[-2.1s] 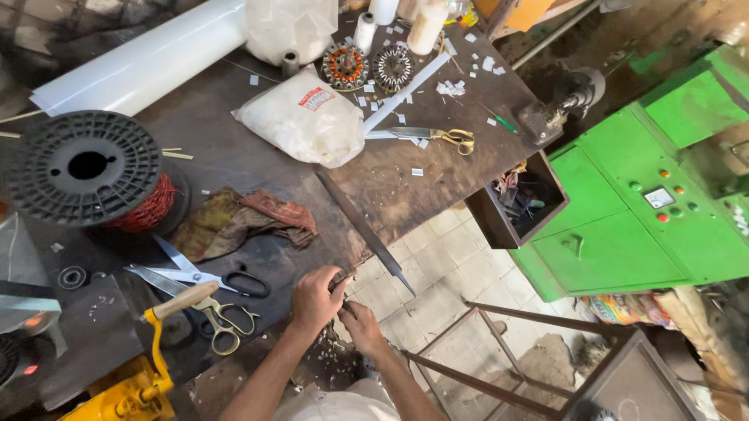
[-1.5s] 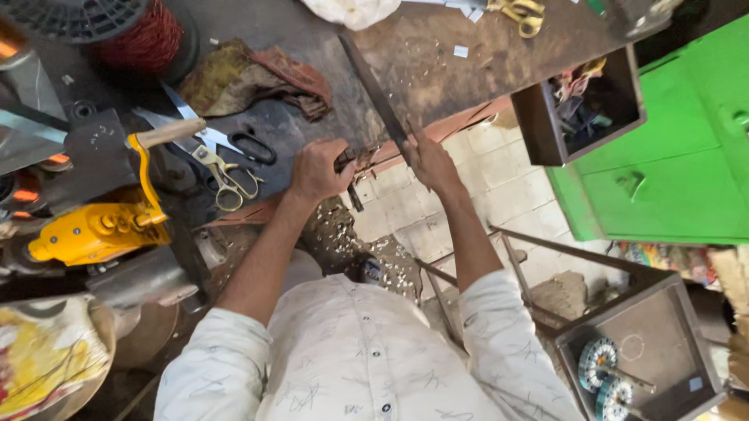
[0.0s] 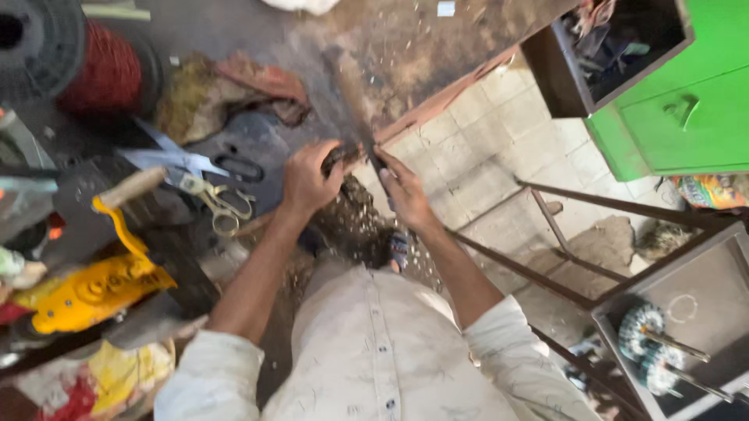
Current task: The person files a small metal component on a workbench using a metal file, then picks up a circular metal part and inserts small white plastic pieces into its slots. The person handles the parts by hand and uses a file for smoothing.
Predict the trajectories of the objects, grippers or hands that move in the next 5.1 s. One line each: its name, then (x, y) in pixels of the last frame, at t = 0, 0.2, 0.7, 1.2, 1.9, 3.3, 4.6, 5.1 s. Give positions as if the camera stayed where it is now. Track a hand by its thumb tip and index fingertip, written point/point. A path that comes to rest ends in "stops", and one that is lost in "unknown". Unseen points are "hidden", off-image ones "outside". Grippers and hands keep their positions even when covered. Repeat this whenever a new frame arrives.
long flat metal file: (360, 131) (374, 210) (376, 208) (380, 218) (353, 112) (364, 208) (345, 137) (345, 132)
dark slotted circular metal part with shaft: (339, 157) (333, 175) (332, 179) (331, 180) (332, 154) (327, 176) (330, 172) (332, 179)
left hand: (341, 164)/(332, 150) (346, 164)/(331, 154) (343, 165)/(327, 164) (342, 164)/(324, 168) (341, 168)/(326, 168) (340, 166)/(326, 166) (345, 161)/(331, 156) (347, 163)/(328, 162)
right hand: (390, 184)/(384, 164) (394, 237)/(386, 211) (400, 238)/(390, 217) (406, 249)/(397, 228) (363, 160)/(359, 139) (392, 246)/(384, 222) (372, 162)/(368, 145) (366, 152)/(362, 134)

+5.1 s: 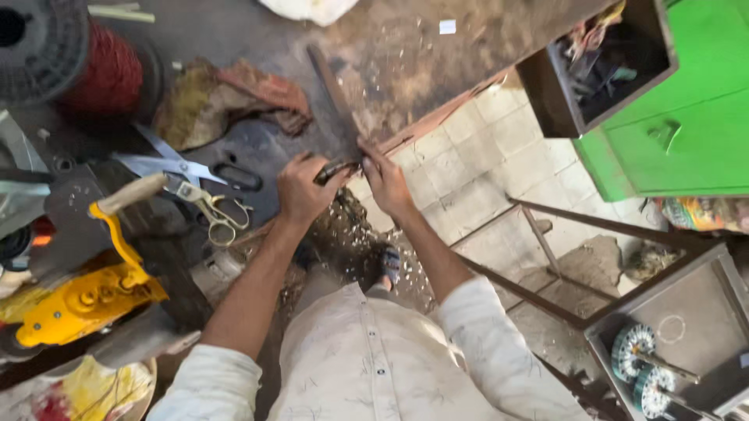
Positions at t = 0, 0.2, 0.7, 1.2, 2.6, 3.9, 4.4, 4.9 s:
long flat metal file: (349, 124) (376, 212) (383, 195) (382, 169) (354, 109) (380, 166) (375, 173) (379, 161)
dark slotted circular metal part with shaft: (334, 171) (329, 165) (330, 157) (331, 147) (327, 157) (338, 168) stops
left hand: (349, 156)/(330, 153) (343, 164)/(328, 164) (343, 168)/(330, 166) (337, 153)/(331, 143) (338, 162)/(320, 162) (349, 169)/(332, 168) (349, 171)/(330, 172) (350, 168)/(340, 164)
right hand: (368, 145)/(365, 126) (399, 251)/(393, 228) (407, 248)/(401, 228) (403, 217)/(398, 197) (352, 166)/(354, 156) (394, 212)/(392, 188) (398, 226)/(392, 201) (403, 212)/(396, 193)

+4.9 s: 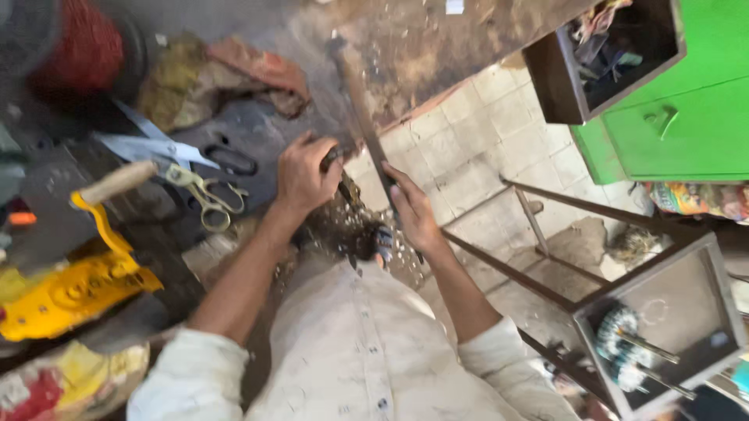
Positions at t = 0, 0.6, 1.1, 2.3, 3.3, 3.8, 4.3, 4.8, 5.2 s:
long flat metal file: (374, 150) (375, 164) (353, 82) (361, 96) (355, 104) (352, 105) (332, 101) (345, 83) (358, 146)
dark slotted circular metal part with shaft: (332, 157) (328, 142) (325, 148) (337, 148) (334, 149) (335, 158) (323, 149) (332, 143) (327, 154)
left hand: (345, 156)/(335, 151) (341, 158)/(327, 157) (339, 152)/(321, 150) (337, 156)/(342, 138) (345, 151)/(328, 151) (347, 147)/(333, 144) (336, 144)/(325, 133) (342, 154)/(321, 150) (339, 154)/(326, 152)
right hand: (398, 203)/(391, 183) (396, 224)/(390, 201) (382, 132)/(381, 104) (354, 153)/(364, 149) (381, 151)/(378, 127) (374, 150)/(369, 124) (359, 145)/(355, 122) (353, 126)/(351, 102) (381, 188)/(376, 166)

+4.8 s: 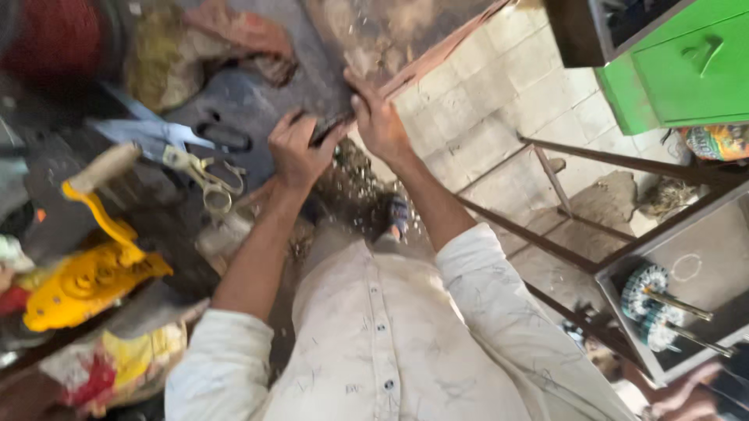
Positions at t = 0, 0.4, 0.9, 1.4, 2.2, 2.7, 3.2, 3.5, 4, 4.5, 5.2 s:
long flat metal file: (336, 64) (353, 131) (357, 206) (372, 178) (351, 73) (361, 86) (355, 107) (359, 58) (334, 105) (334, 105) (333, 112)
dark slotted circular metal part with shaft: (329, 129) (325, 140) (323, 150) (321, 141) (333, 123) (334, 124) (330, 136) (333, 124) (360, 247) (355, 192) (317, 160)
left hand: (340, 140)/(319, 137) (339, 139)/(324, 139) (334, 141)/(318, 134) (336, 148)/(322, 141) (340, 134)/(323, 133) (341, 139)/(323, 142) (347, 139)/(333, 137) (343, 128)/(327, 131) (369, 250)/(369, 233) (365, 206)/(350, 173) (332, 163)/(322, 150)
right hand: (350, 109)/(346, 83) (384, 172)/(378, 149) (383, 229)/(375, 200) (399, 226)/(394, 201) (359, 117)/(353, 93) (363, 132)/(359, 111) (372, 156)/(366, 136) (379, 118)/(379, 91) (401, 246)/(360, 210) (354, 201)/(360, 163) (381, 130)/(378, 134)

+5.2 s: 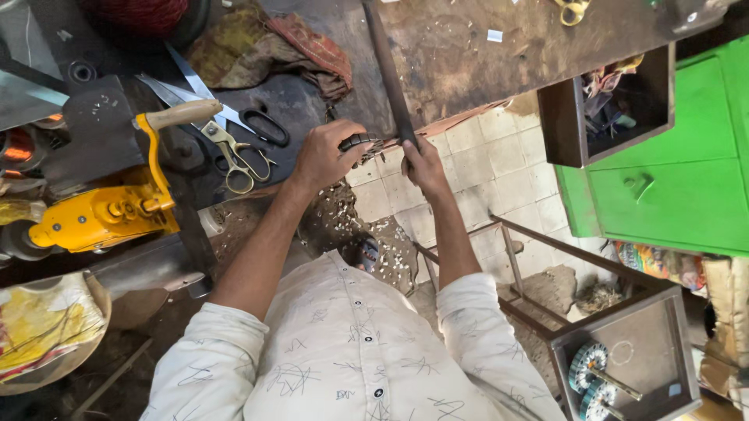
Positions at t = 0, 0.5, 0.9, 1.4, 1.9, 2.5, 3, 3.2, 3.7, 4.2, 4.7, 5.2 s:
long flat metal file: (394, 94) (369, 130) (346, 146) (335, 126) (352, 135) (357, 187) (344, 190) (325, 180) (350, 157) (329, 147) (341, 145) (346, 162)
dark slotted circular metal part with shaft: (356, 141) (357, 146) (357, 161) (352, 150) (357, 155) (361, 161) (357, 160) (360, 175) (357, 172) (353, 159) stops
left hand: (369, 146)/(362, 135) (371, 150)/(364, 139) (371, 160)/(365, 147) (369, 164)/(365, 149) (371, 163)/(364, 149) (374, 169)/(370, 156) (376, 168)/(365, 157) (375, 171)/(366, 159) (369, 168)/(362, 154) (374, 169)/(361, 162) (369, 173)/(360, 164) (364, 169)/(356, 157)
right hand: (407, 140)/(401, 145) (395, 177)/(399, 145) (392, 191)/(394, 159) (379, 166)/(384, 134) (390, 169)/(392, 140) (420, 248)/(423, 217) (412, 241)/(412, 206) (387, 218)/(391, 186) (387, 178)/(388, 155) (375, 175)/(378, 145) (385, 186)/(386, 158) (395, 199)/(393, 173)

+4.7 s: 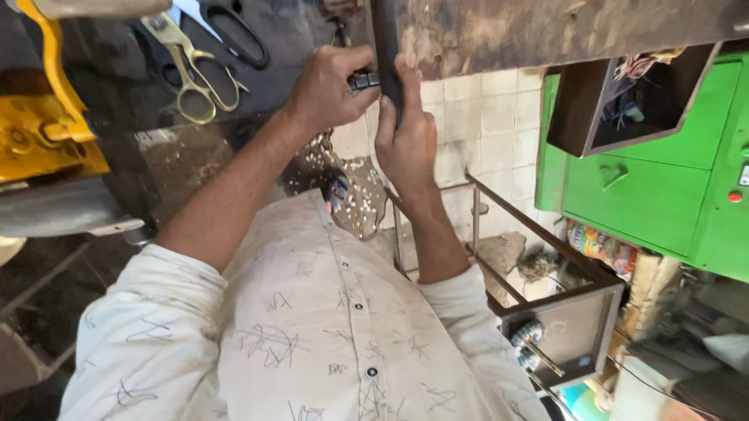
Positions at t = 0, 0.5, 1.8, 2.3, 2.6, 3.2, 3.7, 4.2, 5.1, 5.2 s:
long flat metal file: (387, 56) (388, 75) (384, 64) (390, 49) (387, 102) (398, 88) (396, 73) (381, 43) (369, 34) (389, 47)
dark slotted circular metal part with shaft: (364, 81) (361, 77) (360, 82) (363, 86) (356, 90) (367, 85) (363, 85) (362, 82) (352, 74) (357, 62)
left hand: (382, 95)/(373, 80) (375, 88)/(368, 68) (376, 87)/(368, 71) (376, 84)/(368, 72) (377, 97)/(367, 81) (384, 94)/(375, 77) (381, 88)/(377, 69) (379, 84)/(384, 59) (374, 75)/(369, 58) (366, 79)/(363, 59)
right hand: (392, 116)/(405, 81) (400, 136)/(405, 102) (398, 127)/(404, 92) (395, 105)/(406, 65) (393, 177)/(405, 143) (413, 162)/(419, 131) (406, 134)/(412, 89) (395, 95)/(399, 63) (395, 79)/(400, 49) (398, 106)/(400, 75)

